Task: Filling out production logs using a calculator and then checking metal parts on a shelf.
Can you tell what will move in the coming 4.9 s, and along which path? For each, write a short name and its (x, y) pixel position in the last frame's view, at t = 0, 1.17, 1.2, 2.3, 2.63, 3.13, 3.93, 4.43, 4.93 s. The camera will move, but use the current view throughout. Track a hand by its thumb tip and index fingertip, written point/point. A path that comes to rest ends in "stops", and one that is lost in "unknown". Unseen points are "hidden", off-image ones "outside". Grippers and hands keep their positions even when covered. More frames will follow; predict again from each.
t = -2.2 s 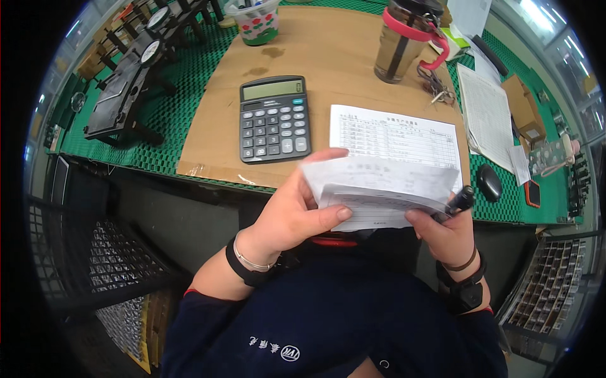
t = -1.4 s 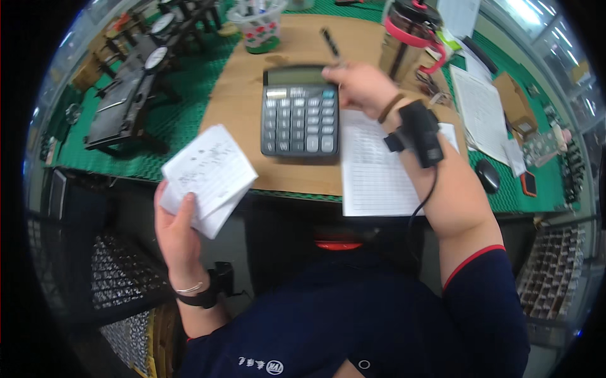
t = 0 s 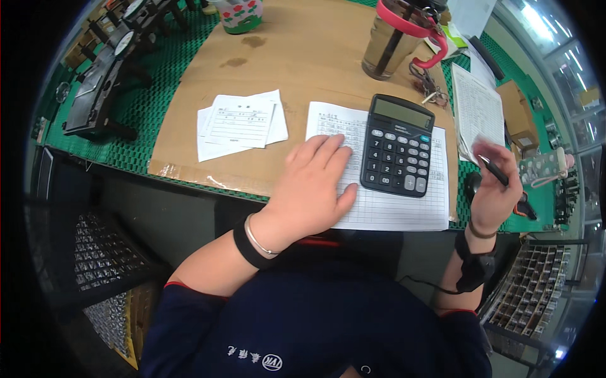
black pen: (492, 169) (426, 222) (427, 222) (409, 214) (424, 223) (435, 228) (398, 208) (438, 226) (416, 215)
left hand: (348, 187)/(348, 150) (351, 193)/(353, 160) (351, 193)/(353, 160) (352, 193)/(354, 159) (352, 193)/(354, 160) (353, 192)/(354, 161) (351, 191)/(353, 159) (349, 189)/(351, 164) (347, 186)/(350, 165)
right hand: (510, 159)/(492, 135) (419, 186)/(415, 176) (419, 186)/(414, 176) (398, 187)/(395, 175) (412, 195)/(411, 185) (427, 197)/(424, 192) (392, 183)/(388, 172) (427, 194)/(424, 188) (413, 184)/(411, 175)

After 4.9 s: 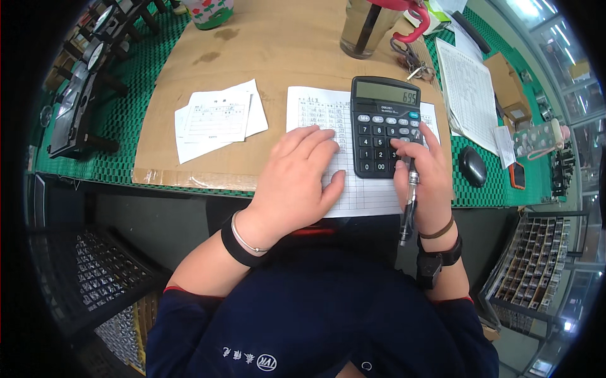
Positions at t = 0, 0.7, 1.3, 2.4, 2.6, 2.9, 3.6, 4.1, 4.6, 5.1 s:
black pen: (411, 197) (426, 209) (392, 201) (434, 209) (437, 209) (434, 208) (422, 207) (386, 199) (420, 207) (427, 202)
right hand: (405, 164)/(402, 155) (415, 182)/(416, 173) (380, 178)/(379, 168) (423, 177)/(423, 174) (425, 179)/(426, 176) (422, 178)/(423, 175) (416, 179)/(415, 172) (378, 179)/(376, 168) (409, 180)/(411, 171) (411, 175)/(419, 167)

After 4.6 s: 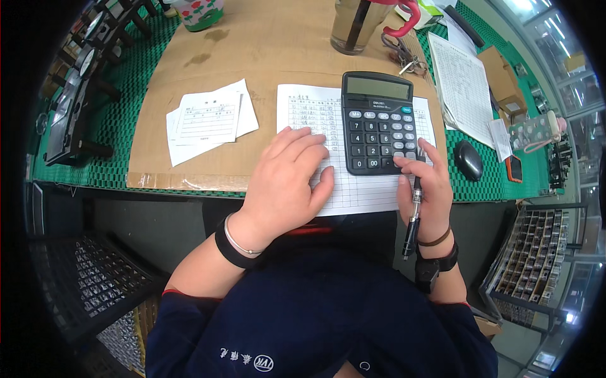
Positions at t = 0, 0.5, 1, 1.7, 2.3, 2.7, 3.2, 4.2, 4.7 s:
black pen: (416, 203) (422, 198) (418, 200) (411, 194) (417, 200) (403, 198) (382, 190) (393, 184) (420, 200)
right hand: (404, 176)/(405, 167) (405, 171)/(413, 162) (401, 175)/(407, 163) (396, 163)/(396, 153) (408, 177)/(409, 168) (382, 173)/(386, 159) (366, 167)/(369, 155) (380, 154)/(380, 141) (402, 173)/(403, 165)

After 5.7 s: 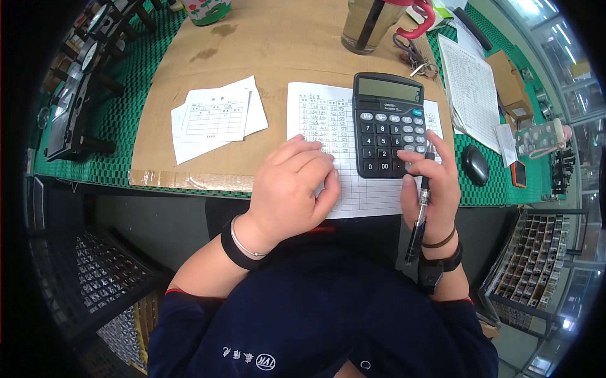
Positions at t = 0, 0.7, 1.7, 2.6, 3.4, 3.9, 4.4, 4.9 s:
black pen: (423, 203) (435, 210) (408, 211) (440, 207) (397, 188) (445, 171) (433, 134) (433, 134)
production log pad: (360, 152) (360, 152) (360, 152) (360, 152) (358, 132) (365, 133) stops
bunch of white paper slips: (218, 117) (218, 117) (218, 117) (218, 117) (218, 115) (213, 111) (189, 124) (189, 141)
left hand: (332, 172)/(330, 167) (332, 172)/(331, 165) (328, 171)/(331, 168) (327, 170)/(331, 165) (196, 118)/(172, 92) (199, 125)/(185, 107) (169, 136)/(167, 125) (166, 149)/(164, 144)
right hand: (405, 176)/(408, 168) (421, 179)/(423, 173) (391, 183)/(395, 176) (422, 181)/(436, 169) (370, 192)/(412, 147) (425, 165)/(453, 132) (447, 163)/(461, 133) (451, 183)/(463, 157)

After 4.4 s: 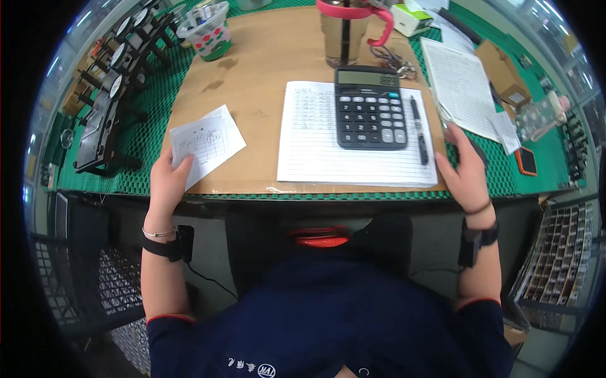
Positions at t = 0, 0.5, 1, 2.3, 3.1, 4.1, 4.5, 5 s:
bunch of white paper slips: (205, 145) (207, 157) (211, 149) (561, 291) (565, 316) (576, 293) (577, 289) (567, 296)
left hand: (188, 154)/(186, 146) (186, 165)/(184, 161) (191, 158)/(193, 153) (566, 276)/(566, 273) (571, 305)/(569, 308) (581, 287)/(579, 290) (588, 274)/(586, 276) (581, 283)/(579, 284)
right hand: (439, 157)/(448, 125) (447, 177)/(457, 150) (464, 180)/(479, 158) (460, 358)/(458, 354) (504, 324)/(503, 322) (573, 299)/(570, 300) (577, 295)/(575, 295) (568, 298)/(565, 301)

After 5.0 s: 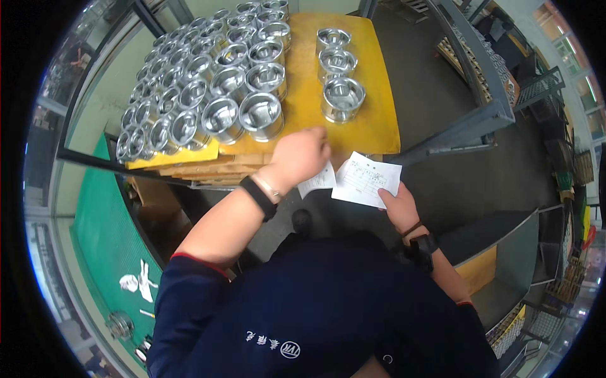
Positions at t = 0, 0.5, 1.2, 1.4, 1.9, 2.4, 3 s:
bunch of white paper slips: (365, 180) (363, 157) (343, 174) (337, 179) (322, 192) (325, 168) (336, 160)
single white paper slip: (317, 179) (329, 150) (343, 117) stops
shiny metal piston: (343, 99) (341, 96) (316, 100) stops
left hand: (321, 145)/(320, 137) (342, 117)/(340, 116) (320, 125)/(314, 113) (329, 129)/(319, 118) (309, 179)/(300, 175) (274, 178)/(267, 167) (309, 171)/(307, 157)
right hand: (379, 190)/(379, 180) (377, 167)/(377, 159) (358, 159)/(366, 144) (359, 182)/(357, 169) (330, 199)/(330, 201) (331, 168)/(334, 170) (341, 161)/(340, 169)

